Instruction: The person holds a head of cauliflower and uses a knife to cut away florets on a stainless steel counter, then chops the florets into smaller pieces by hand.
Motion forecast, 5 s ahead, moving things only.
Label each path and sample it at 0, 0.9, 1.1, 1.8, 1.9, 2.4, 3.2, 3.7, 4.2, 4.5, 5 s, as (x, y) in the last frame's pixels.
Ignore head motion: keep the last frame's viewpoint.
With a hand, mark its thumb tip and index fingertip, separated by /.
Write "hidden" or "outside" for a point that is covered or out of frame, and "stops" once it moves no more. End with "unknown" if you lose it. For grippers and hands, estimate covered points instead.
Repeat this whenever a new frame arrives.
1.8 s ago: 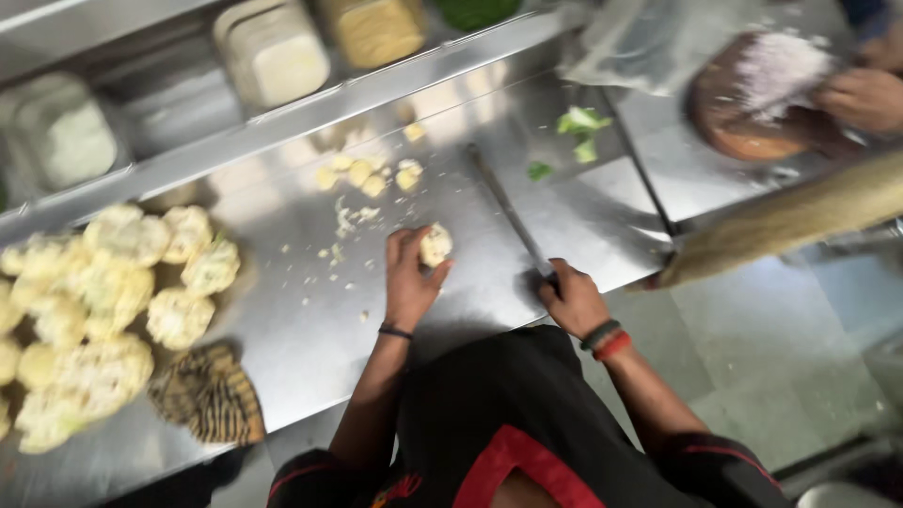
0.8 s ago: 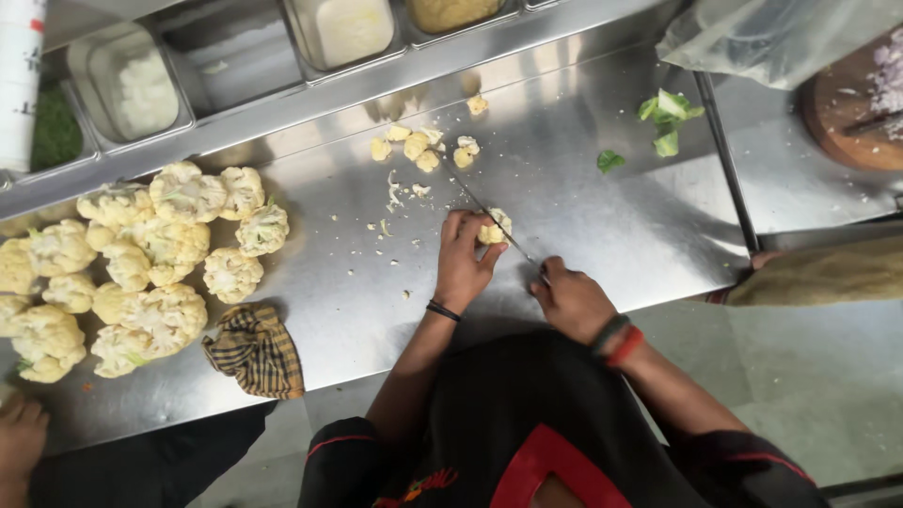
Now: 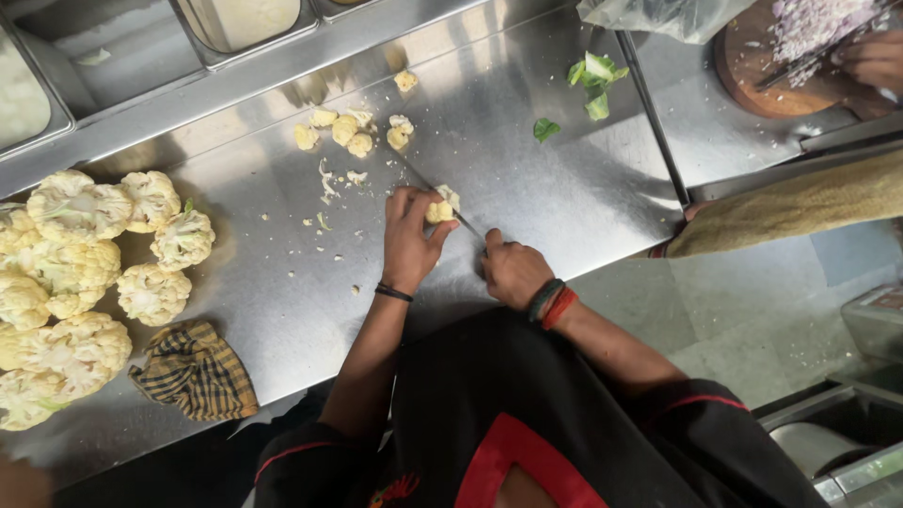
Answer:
long black-handled knife: (449, 206) (533, 155) (484, 207) (437, 248) (450, 251) (400, 238) (451, 243) (449, 266) (481, 242) (473, 240) (446, 231)
small cauliflower chunk: (442, 207) (410, 215) (394, 230) (390, 226) (383, 231) (379, 248) (389, 238) (384, 239) (406, 236) (412, 205) (415, 215)
left hand: (457, 225)/(441, 199) (418, 228)/(390, 193) (404, 237)/(379, 213) (393, 242)/(379, 229) (387, 242)/(373, 232) (381, 250)/(373, 242) (388, 256)/(377, 242) (381, 253)/(369, 245) (396, 246)/(396, 219) (412, 220)/(403, 209) (416, 229)/(413, 220)
right hand: (492, 268)/(501, 250) (550, 237)/(562, 216) (525, 271)/(531, 255) (486, 293)/(498, 279) (506, 301)/(514, 285) (459, 284)/(471, 270) (504, 299)/(514, 289) (513, 310)/(514, 289) (528, 311)/(538, 303) (514, 301)/(524, 294) (503, 294)/(516, 287)

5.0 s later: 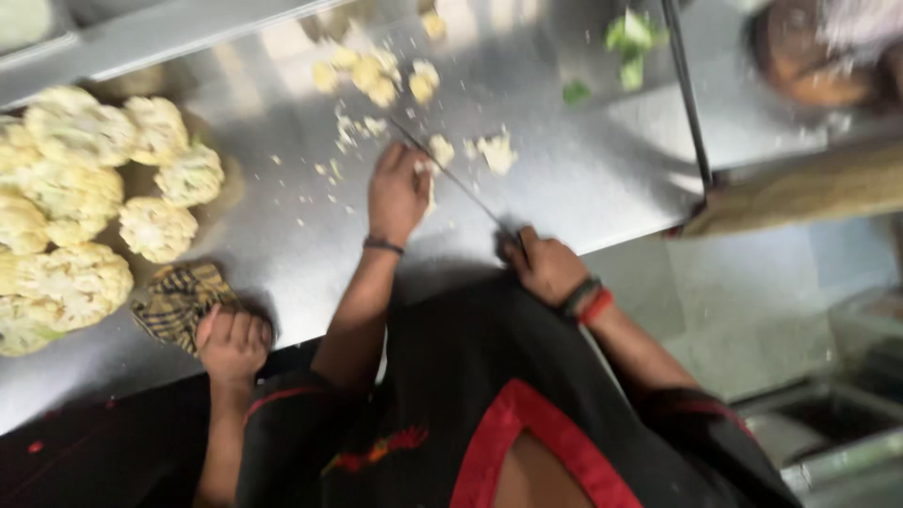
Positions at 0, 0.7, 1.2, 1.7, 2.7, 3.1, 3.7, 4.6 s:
long black-handled knife: (457, 183) (522, 174) (561, 151) (550, 191) (516, 162) (559, 168) (477, 220) (517, 101)
small cauliflower chunk: (427, 162) (428, 154) (403, 63) hidden hidden hidden hidden hidden
cauliflower stem piece: (497, 152) (497, 152) (497, 152) (517, 125) (580, 89) stops
left hand: (427, 177)/(425, 167) (456, 179)/(430, 143) (420, 74)/(405, 48) (443, 113)/(433, 87) (477, 208)/(461, 166) (472, 157)/(427, 116) (355, 199)/(347, 191) (471, 189)/(472, 157)
right hand: (510, 253)/(524, 248) (553, 252)/(563, 262) (567, 225)/(568, 240) (580, 249)/(590, 255) (538, 233)/(546, 246) (569, 242)/(574, 257) (540, 262)/(543, 250) (551, 170)/(571, 150)

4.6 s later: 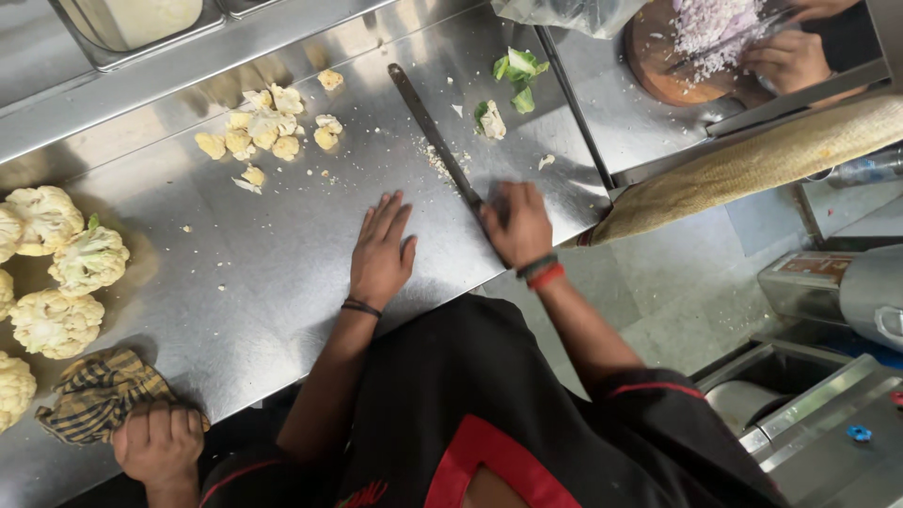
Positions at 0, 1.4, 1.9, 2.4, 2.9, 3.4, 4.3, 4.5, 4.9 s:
long black-handled knife: (442, 148) (402, 232) (397, 237) (392, 233) (401, 254) (409, 239) (426, 241) (388, 238) (380, 238)
cauliflower stem piece: (490, 120) (352, 224) (348, 231) (347, 231) (342, 230) (346, 225) (354, 230) stops
left hand: (412, 237)/(408, 206) (355, 233)/(350, 218) (351, 237)/(348, 222) (350, 236)/(346, 221) (347, 233)/(343, 219) (352, 236)/(349, 219) (363, 236)/(347, 224) (363, 237)/(351, 228) (363, 239)/(353, 230)
right hand: (486, 207)/(501, 186) (457, 290)/(463, 275) (448, 296)/(461, 273) (444, 292)/(455, 289) (455, 308)/(465, 305) (464, 298)/(471, 299) (477, 297)/(486, 298) (440, 291)/(453, 286) (434, 287)/(449, 282)

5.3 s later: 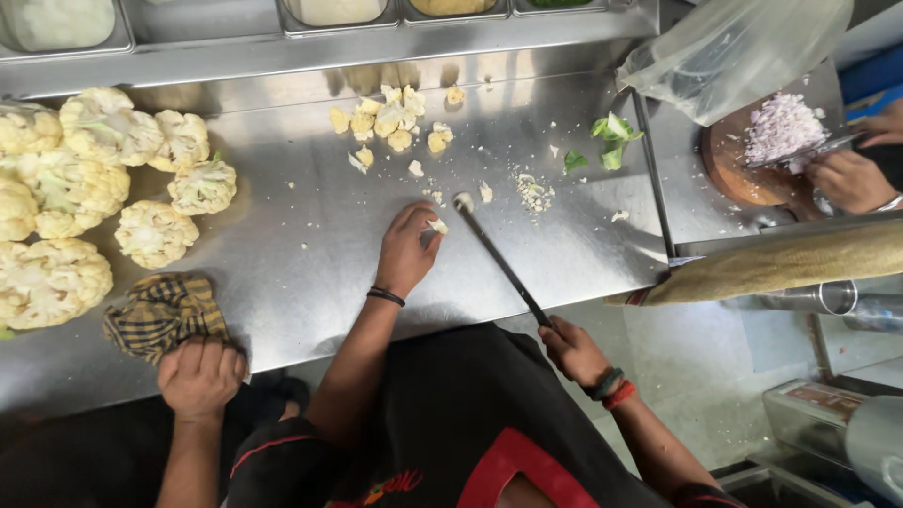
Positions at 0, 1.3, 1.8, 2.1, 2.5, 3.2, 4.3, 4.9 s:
long black-handled knife: (505, 267) (508, 253) (528, 238) (466, 268) (434, 264) (489, 246) (473, 253) (463, 257)
cauliflower stem piece: (437, 226) (407, 200) (361, 127) hidden hidden hidden hidden hidden
small cauliflower head: (110, 127) (110, 127) (110, 127) (110, 127) (106, 151) (404, 230) (393, 226) (396, 223)
left hand: (436, 233)/(433, 221) (405, 210)/(400, 192) (378, 132)/(346, 98) (179, 196)/(98, 189) (114, 171)/(49, 163) (382, 216)/(367, 211) (397, 211)/(389, 196) (396, 211)/(392, 198)
right hand: (540, 326)/(545, 340) (543, 320)/(549, 334) (554, 299)/(556, 302) (524, 318)/(530, 301) (506, 302)/(505, 281) (540, 310)/(543, 300) (531, 313)/(545, 311) (524, 315)/(542, 309)

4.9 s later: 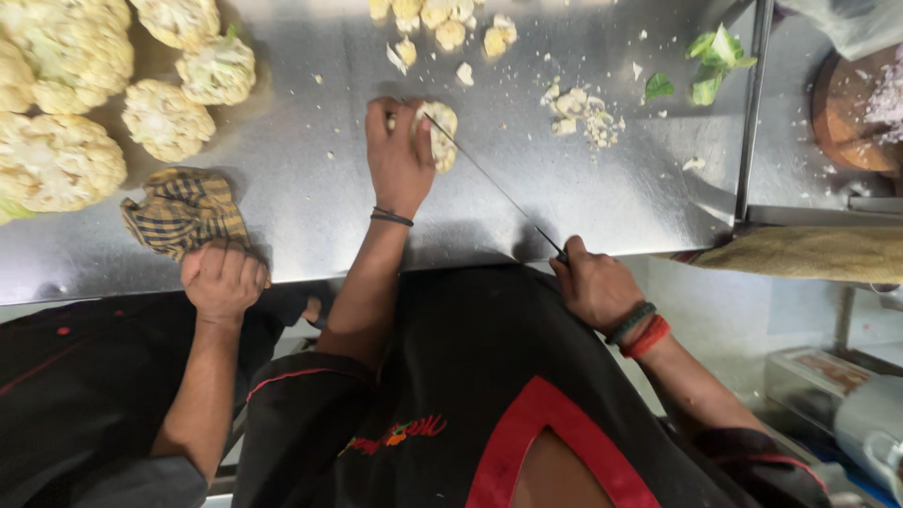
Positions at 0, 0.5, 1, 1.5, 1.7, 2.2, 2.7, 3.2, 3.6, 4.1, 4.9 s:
long black-handled knife: (497, 188) (503, 191) (554, 159) (547, 164) (572, 164) (573, 152) (536, 162) (539, 182) (589, 160) (581, 174) (631, 175)
small cauliflower head: (429, 135) (435, 150) (461, 176) (487, 141) (487, 141) (487, 141) (487, 141) (487, 141) (487, 141) (487, 141) (560, 69)
small cauliflower sliver: hidden hidden hidden (425, 94) (408, 38) (525, 131) (516, 140) (524, 126) (525, 117) hidden hidden
left hand: (427, 122)/(424, 105) (428, 129)/(426, 111) (428, 149)/(439, 113) (434, 97)/(422, 87) (407, 68)/(402, 56) (521, 117)/(524, 109) (511, 143)/(518, 130) (511, 134)/(518, 122) (512, 135)/(529, 100) (468, 24)/outside (498, 83)/(504, 13)
right hand: (554, 262)/(575, 259) (569, 256)/(588, 249) (588, 245)/(598, 246) (576, 245)/(577, 263) (590, 247)/(593, 266) (577, 236)/(576, 251) (558, 245)/(568, 241) (560, 261)/(573, 259) (594, 258)/(595, 269) (601, 252)/(603, 259) (628, 253)/(626, 260)

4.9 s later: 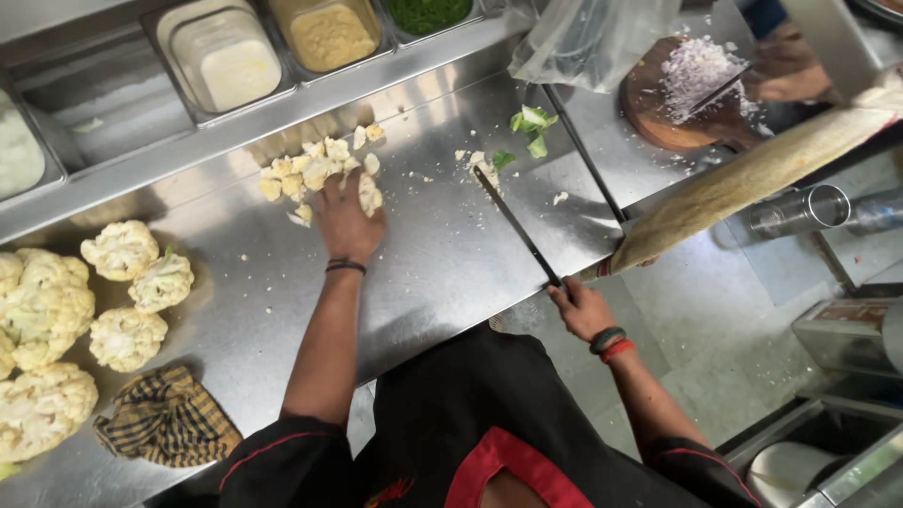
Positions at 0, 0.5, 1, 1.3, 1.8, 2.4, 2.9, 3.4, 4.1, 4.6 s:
long black-handled knife: (519, 229) (452, 195) (451, 204) (440, 214) (443, 247) (427, 247) (420, 177) (393, 125) (435, 227) (452, 253)
small cauliflower head: (363, 195) (416, 230) (388, 232) (383, 231) (380, 229) (380, 230) (388, 237) (343, 260) (326, 262) (326, 262)
left hand: (382, 210)/(362, 167) (412, 242)/(395, 200) (404, 252)/(380, 213) (404, 249)/(378, 213) (396, 248)/(384, 217) (396, 253)/(385, 225) (402, 254)/(391, 222) (359, 275)/(343, 248) (389, 214)/(395, 201) (388, 214)/(392, 202)
right hand: (548, 287)/(555, 294) (500, 263)/(504, 239) (497, 269)/(500, 253) (491, 278)/(493, 265) (493, 300)/(502, 292) (481, 305)/(491, 296) (441, 254)/(460, 251) (425, 210)/(437, 203) (478, 285)/(488, 286) (493, 300)/(505, 295)

